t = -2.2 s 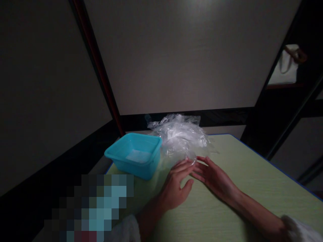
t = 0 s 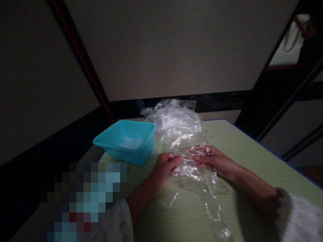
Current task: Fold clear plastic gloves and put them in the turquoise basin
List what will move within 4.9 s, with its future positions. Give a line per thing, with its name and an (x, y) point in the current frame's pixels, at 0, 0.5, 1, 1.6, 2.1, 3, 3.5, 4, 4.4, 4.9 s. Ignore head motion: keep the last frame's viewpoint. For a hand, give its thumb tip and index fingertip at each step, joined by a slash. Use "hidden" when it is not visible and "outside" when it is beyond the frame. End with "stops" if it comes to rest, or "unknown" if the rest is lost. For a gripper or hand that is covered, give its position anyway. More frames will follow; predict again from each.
clear plastic glove: (194, 171) (195, 169) (193, 166) (195, 167) (196, 168) (196, 172) (194, 178) stops
left hand: (186, 158)/(179, 165) (183, 158)/(179, 160) (173, 151)/(164, 154) (191, 175)/(197, 159) (190, 175)/(190, 180) (200, 199)/(203, 192) (192, 177)/(192, 171) (195, 181)/(187, 159) (194, 180)/(187, 159) (196, 183)/(189, 161)
right hand: (193, 158)/(190, 151) (194, 154)/(191, 150) (194, 152)/(194, 148) (191, 153)/(189, 151) (195, 148)/(193, 146) (194, 156)/(191, 145) (195, 158)/(184, 153) (186, 168)/(182, 153) (190, 164)/(186, 148) (192, 164)/(188, 147)

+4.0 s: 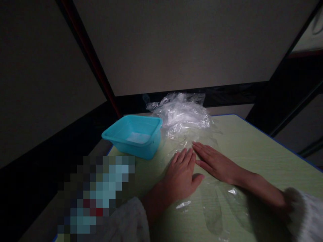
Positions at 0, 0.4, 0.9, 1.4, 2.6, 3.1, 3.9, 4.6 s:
clear plastic glove: (203, 175) (202, 175) (203, 175) (204, 180) (205, 186) (204, 186) (206, 183) (203, 178)
left hand: (204, 176)/(195, 155) (203, 176)/(195, 155) (204, 178)/(197, 156) (209, 181)/(197, 161) (196, 167)/(190, 151) (191, 163)/(181, 146) (187, 160)/(179, 144) (181, 157)/(173, 143)
right hand: (195, 163)/(190, 148) (198, 160)/(193, 144) (200, 159)/(196, 143) unknown

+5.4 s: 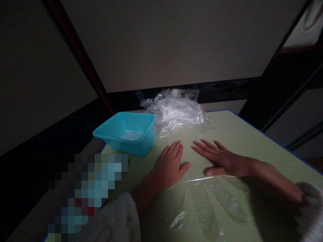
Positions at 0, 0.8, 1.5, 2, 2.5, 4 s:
clear plastic glove: (198, 175) (198, 175) (199, 174) (200, 174) (197, 172) (189, 174)
right hand: (204, 175)/(191, 147) (207, 163)/(200, 138) (199, 151)/(195, 137) (203, 147)/(201, 140) (198, 149)/(199, 141) (212, 129)/(199, 137)

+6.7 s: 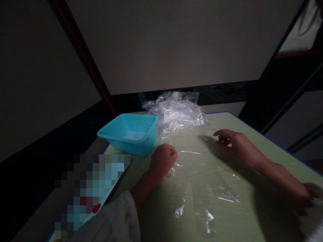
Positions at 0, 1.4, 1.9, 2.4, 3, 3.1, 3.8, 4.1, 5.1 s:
clear plastic glove: (197, 168) (196, 160) (194, 158) (194, 158) (192, 157) (192, 156) (195, 158) (195, 157) (197, 165)
left hand: (172, 154)/(175, 157) (174, 149)/(176, 145) (165, 157)/(168, 146) (194, 161)/(189, 148) (187, 165)/(184, 146) (187, 163)/(185, 145) (198, 173)/(201, 162) (198, 172)/(201, 162) (198, 191)/(201, 170)
right hand: (217, 141)/(212, 138) (199, 151)/(198, 138) (200, 149)/(200, 138) (199, 149)/(201, 137) (203, 155)/(196, 147) (206, 162)/(200, 158) (214, 182)/(207, 187) (204, 176)/(206, 181) (209, 146)/(205, 149)

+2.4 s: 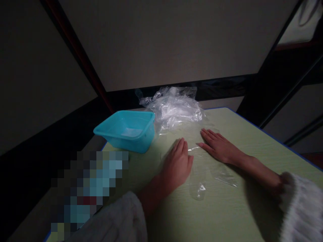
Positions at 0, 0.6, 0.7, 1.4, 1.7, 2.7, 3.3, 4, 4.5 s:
clear plastic glove: (192, 153) (190, 152) (190, 151) (192, 153) (193, 152) (195, 160) (195, 162) (194, 171) (198, 177)
left hand: (191, 156)/(187, 143) (185, 160)/(182, 142) (184, 158)/(183, 140) (196, 167)/(199, 157) (196, 167)/(199, 157) (196, 185)/(199, 164) (214, 204)/(215, 174) outside/(244, 212) (192, 158)/(185, 145)
right hand: (197, 144)/(199, 133) (200, 150)/(194, 142) (203, 157)/(197, 153) (212, 176)/(204, 181) (201, 170)/(203, 175) (206, 140)/(203, 144) (203, 145)/(193, 140) (203, 146)/(194, 140) (193, 154)/(185, 144)

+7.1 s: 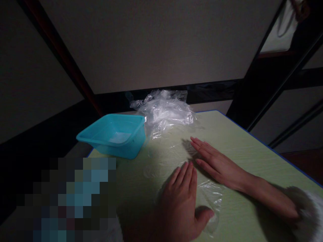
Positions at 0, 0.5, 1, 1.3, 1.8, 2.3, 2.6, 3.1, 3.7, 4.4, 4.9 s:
left hand: (215, 214)/(197, 172) (216, 217)/(198, 175) (217, 215)/(197, 171) (220, 216)/(198, 170) (171, 163)/(168, 148) (173, 163)/(168, 148) (173, 164)/(168, 148) outside/(225, 209) outside/(228, 222) outside/(222, 216) (209, 222)/(204, 229)
right hand: (195, 162)/(187, 143) (192, 180)/(184, 154) (205, 153)/(202, 139) (210, 146)/(209, 135) (171, 166)/(167, 149) (191, 160)/(188, 144) (202, 153)/(197, 140) (200, 152)/(191, 139) (191, 169)/(182, 151) (206, 147)/(201, 135) (206, 149)/(198, 143)

